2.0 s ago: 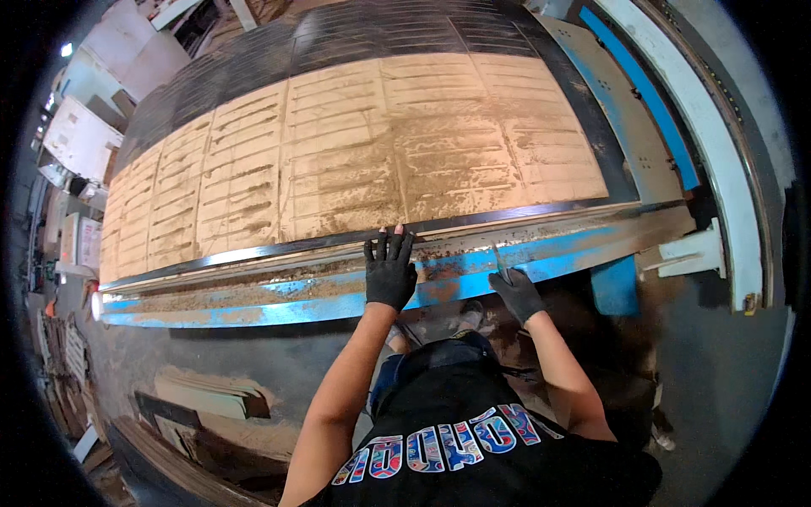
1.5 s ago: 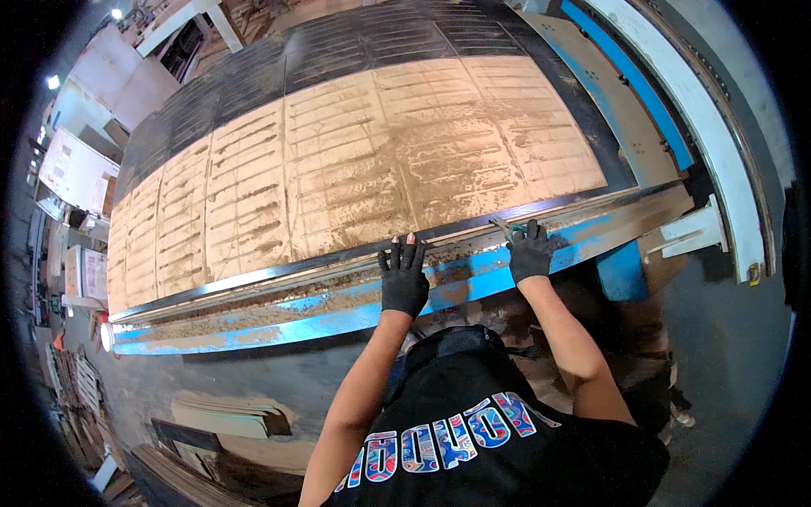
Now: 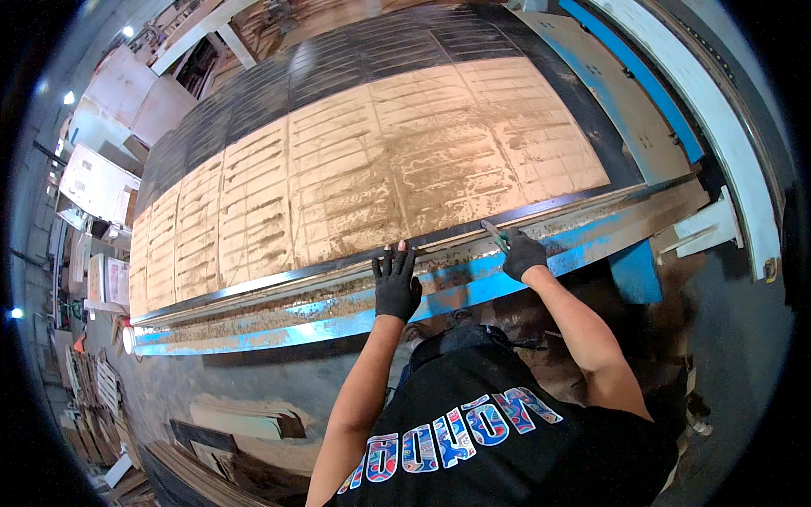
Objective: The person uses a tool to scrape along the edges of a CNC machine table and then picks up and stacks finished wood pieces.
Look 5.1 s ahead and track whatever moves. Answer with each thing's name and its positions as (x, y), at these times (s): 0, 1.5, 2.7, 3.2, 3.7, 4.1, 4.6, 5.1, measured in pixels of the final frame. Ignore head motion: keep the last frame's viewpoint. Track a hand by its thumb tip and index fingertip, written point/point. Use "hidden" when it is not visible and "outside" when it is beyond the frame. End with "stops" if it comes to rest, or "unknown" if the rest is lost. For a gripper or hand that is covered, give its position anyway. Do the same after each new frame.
green-handled pliers: (497, 236) (496, 233) (504, 241) (474, 275) (401, 319) (322, 374) (275, 356) (229, 341)
left hand: (414, 281)/(414, 248) (415, 281)/(413, 249) (413, 281)/(411, 249) (424, 298)/(419, 280) (382, 322)/(372, 310) (312, 363)/(322, 358) (272, 358)/(279, 353) (324, 453)/(325, 454)
right hand: (510, 256)/(515, 239) (514, 243)/(509, 216) (498, 255)/(495, 252) (474, 295)/(470, 271) (409, 340)/(399, 317) (332, 382)/(331, 375) (280, 357)/(294, 372) (235, 350)/(240, 344)

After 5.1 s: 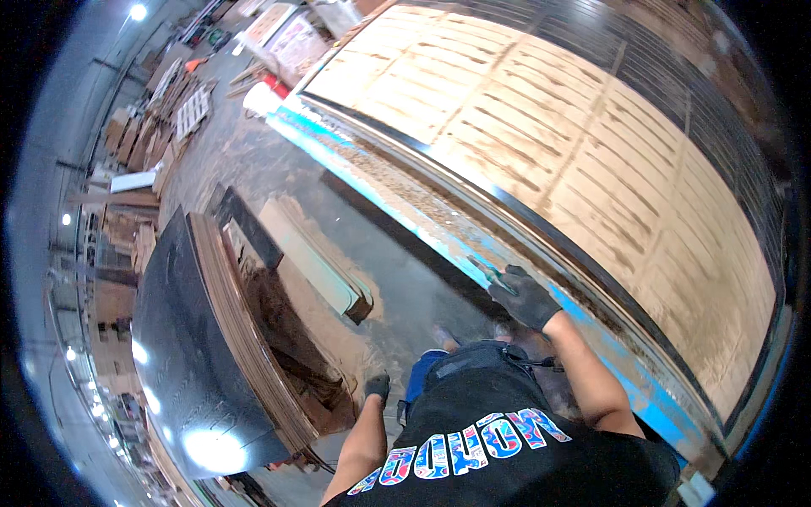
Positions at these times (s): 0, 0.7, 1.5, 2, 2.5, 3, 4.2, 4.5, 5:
green-handled pliers: (487, 271) (305, 209) (304, 114) (312, 113) (317, 115) (321, 120) stops
left hand: (391, 384)/(387, 382) (332, 312)/(332, 311) (276, 181)/(281, 186) (318, 98)/(324, 102) (325, 102)/(329, 106) stops
right hand: (494, 294)/(495, 284) (308, 214)/(326, 229) (302, 121)/(313, 121) (307, 118)/(315, 118) (308, 124)/(313, 129) (309, 132)/(316, 134) (314, 133)/(322, 134) (318, 135)/(323, 136) (310, 130)/(318, 134)

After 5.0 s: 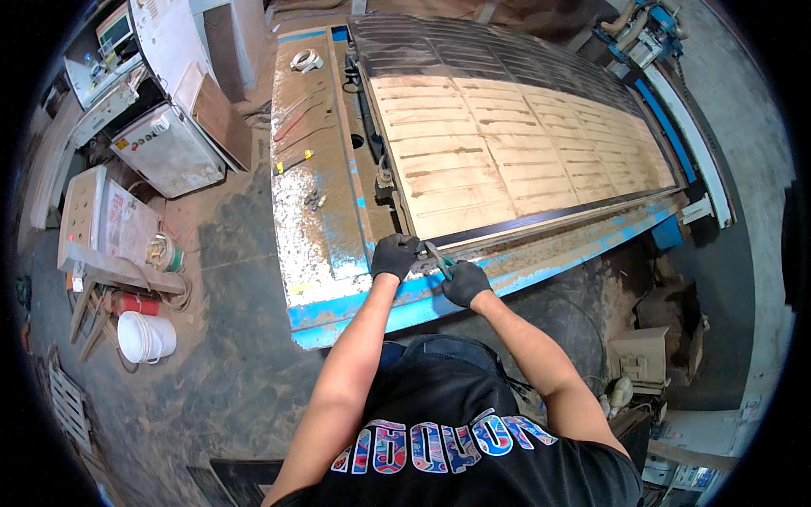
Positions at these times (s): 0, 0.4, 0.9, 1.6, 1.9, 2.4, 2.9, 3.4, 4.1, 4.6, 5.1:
green-handled pliers: (440, 261) (443, 258) (443, 257) (439, 264) (438, 259) (442, 261) (454, 283) (472, 299) (565, 308) (615, 310) (650, 282)
left hand: (417, 240)/(409, 243) (416, 238)/(410, 243) (418, 238)/(411, 242) (418, 239)/(410, 244) (415, 239)/(409, 242) (415, 239)/(409, 241) (412, 240)/(406, 243) (409, 240)/(403, 242) (363, 234)/(362, 240) (534, 195)/(528, 187) (603, 211)/(603, 199)
right hand: (444, 283)/(451, 279) (447, 282)/(456, 279) (445, 279)/(446, 282) (435, 282)/(441, 277) (443, 282)/(449, 274) (439, 271)/(436, 279) (449, 302)/(455, 299) (467, 316)/(469, 319) (560, 318)/(554, 321) (609, 318)/(606, 317) (643, 289)/(643, 283)

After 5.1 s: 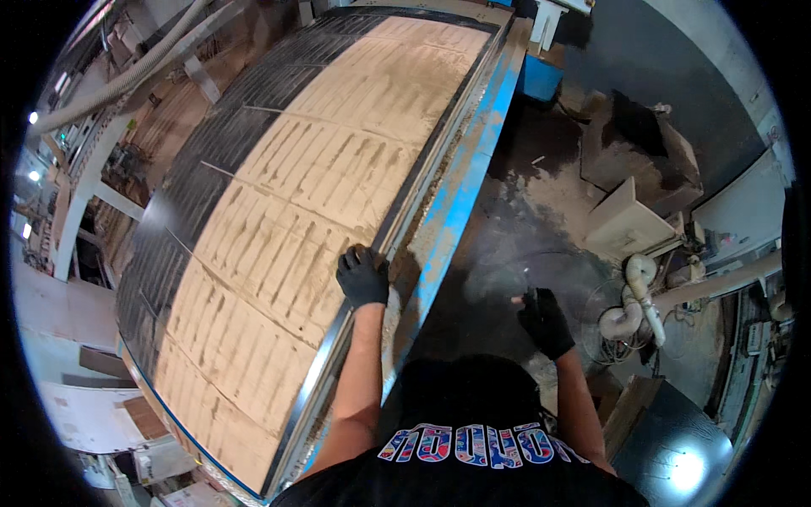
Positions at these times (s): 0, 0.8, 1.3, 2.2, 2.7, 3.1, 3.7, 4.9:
green-handled pliers: (528, 289) (386, 156) (386, 156) (530, 148) (588, 177) (602, 144) (599, 113) (480, 22)
thin black offcut strip: (332, 336) (364, 320) (422, 334) (304, 322) (325, 271) (326, 253) stops
left hand: (382, 262)/(367, 249) (392, 274)/(380, 267) (424, 279)/(413, 275) (320, 291)/(316, 284) (361, 218)/(348, 209) (443, 146)/(433, 138) (472, 81)/(464, 77) (480, 71)/(472, 72)
right hand: (521, 314)/(515, 306) (385, 169)/(382, 152) (382, 169)/(378, 159) (529, 142)/(522, 142) (599, 168)/(598, 171) (610, 136)/(605, 136) (608, 109)/(606, 107) (482, 25)/(478, 26)

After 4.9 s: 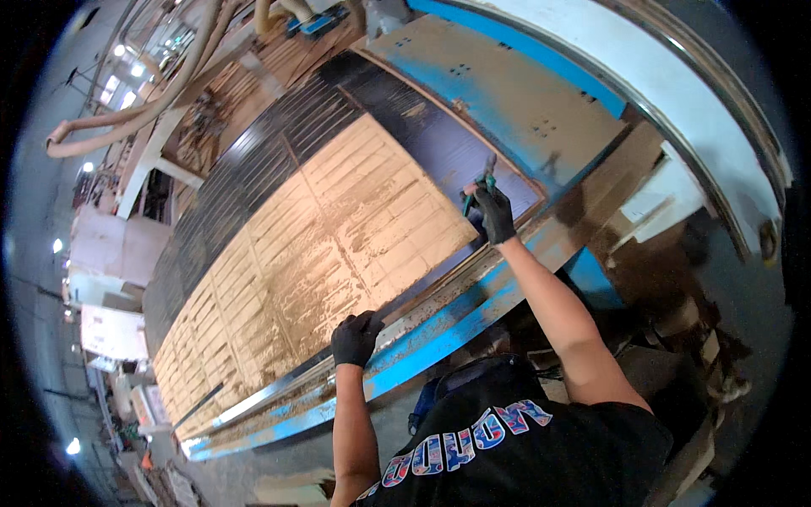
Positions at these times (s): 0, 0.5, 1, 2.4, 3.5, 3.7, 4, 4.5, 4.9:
green-handled pliers: (483, 181) (467, 184) (480, 191) (505, 208) (551, 198) (550, 197) (547, 192) (526, 185) (534, 182)
thin black offcut strip: (367, 323) (361, 348) (407, 374) (179, 407) stops
large black slotted panel: (247, 171) (247, 171) (247, 171) (247, 171) (247, 171) (295, 142) (293, 142) (280, 137) (285, 135)
left hand: (382, 324)/(374, 317) (388, 336)/(375, 329) (428, 357)/(416, 348) (371, 307)/(368, 297) (497, 240)/(489, 237) (487, 239)/(489, 238) (487, 242)/(473, 241) (489, 227)/(480, 229) (473, 225)/(477, 227)
right hand: (481, 192)/(473, 192) (465, 190)/(458, 190) (481, 187)/(475, 187) (511, 186)/(502, 189) (545, 199)/(540, 204) (542, 199)/(536, 203) (540, 196)/(541, 196) (520, 189)/(524, 173) (529, 187)/(532, 192)

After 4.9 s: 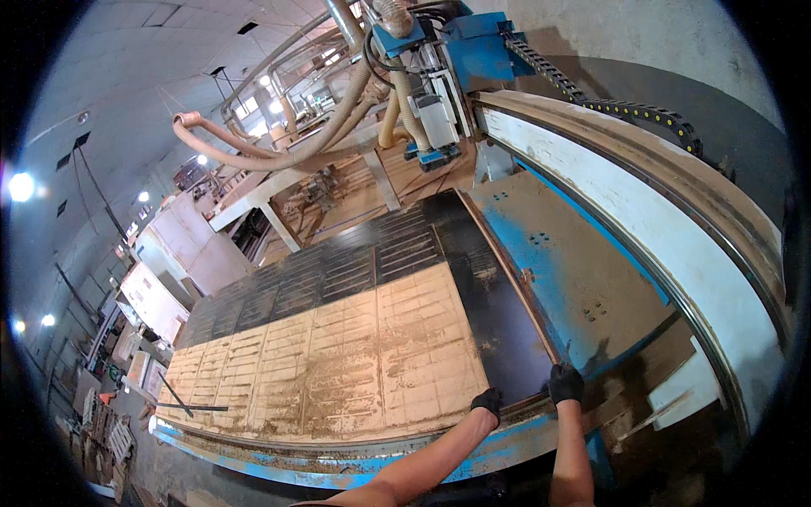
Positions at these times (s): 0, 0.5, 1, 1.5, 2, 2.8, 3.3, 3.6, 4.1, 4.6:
green-handled pliers: (565, 360) (562, 359) (568, 356) (574, 360) (592, 426) (558, 392) stops
large black slotted panel: (367, 256) (363, 260) (367, 257) (370, 255) (403, 251) (388, 261) (384, 258) stops
right hand: (558, 365)/(561, 369) (558, 362)/(559, 367) (560, 360)/(560, 369) (569, 364)/(564, 366) (582, 421)/(580, 420) (554, 402)/(569, 395) (567, 401)/(573, 392) (567, 399)/(572, 382) (564, 411)/(571, 389) (563, 412)/(572, 394)

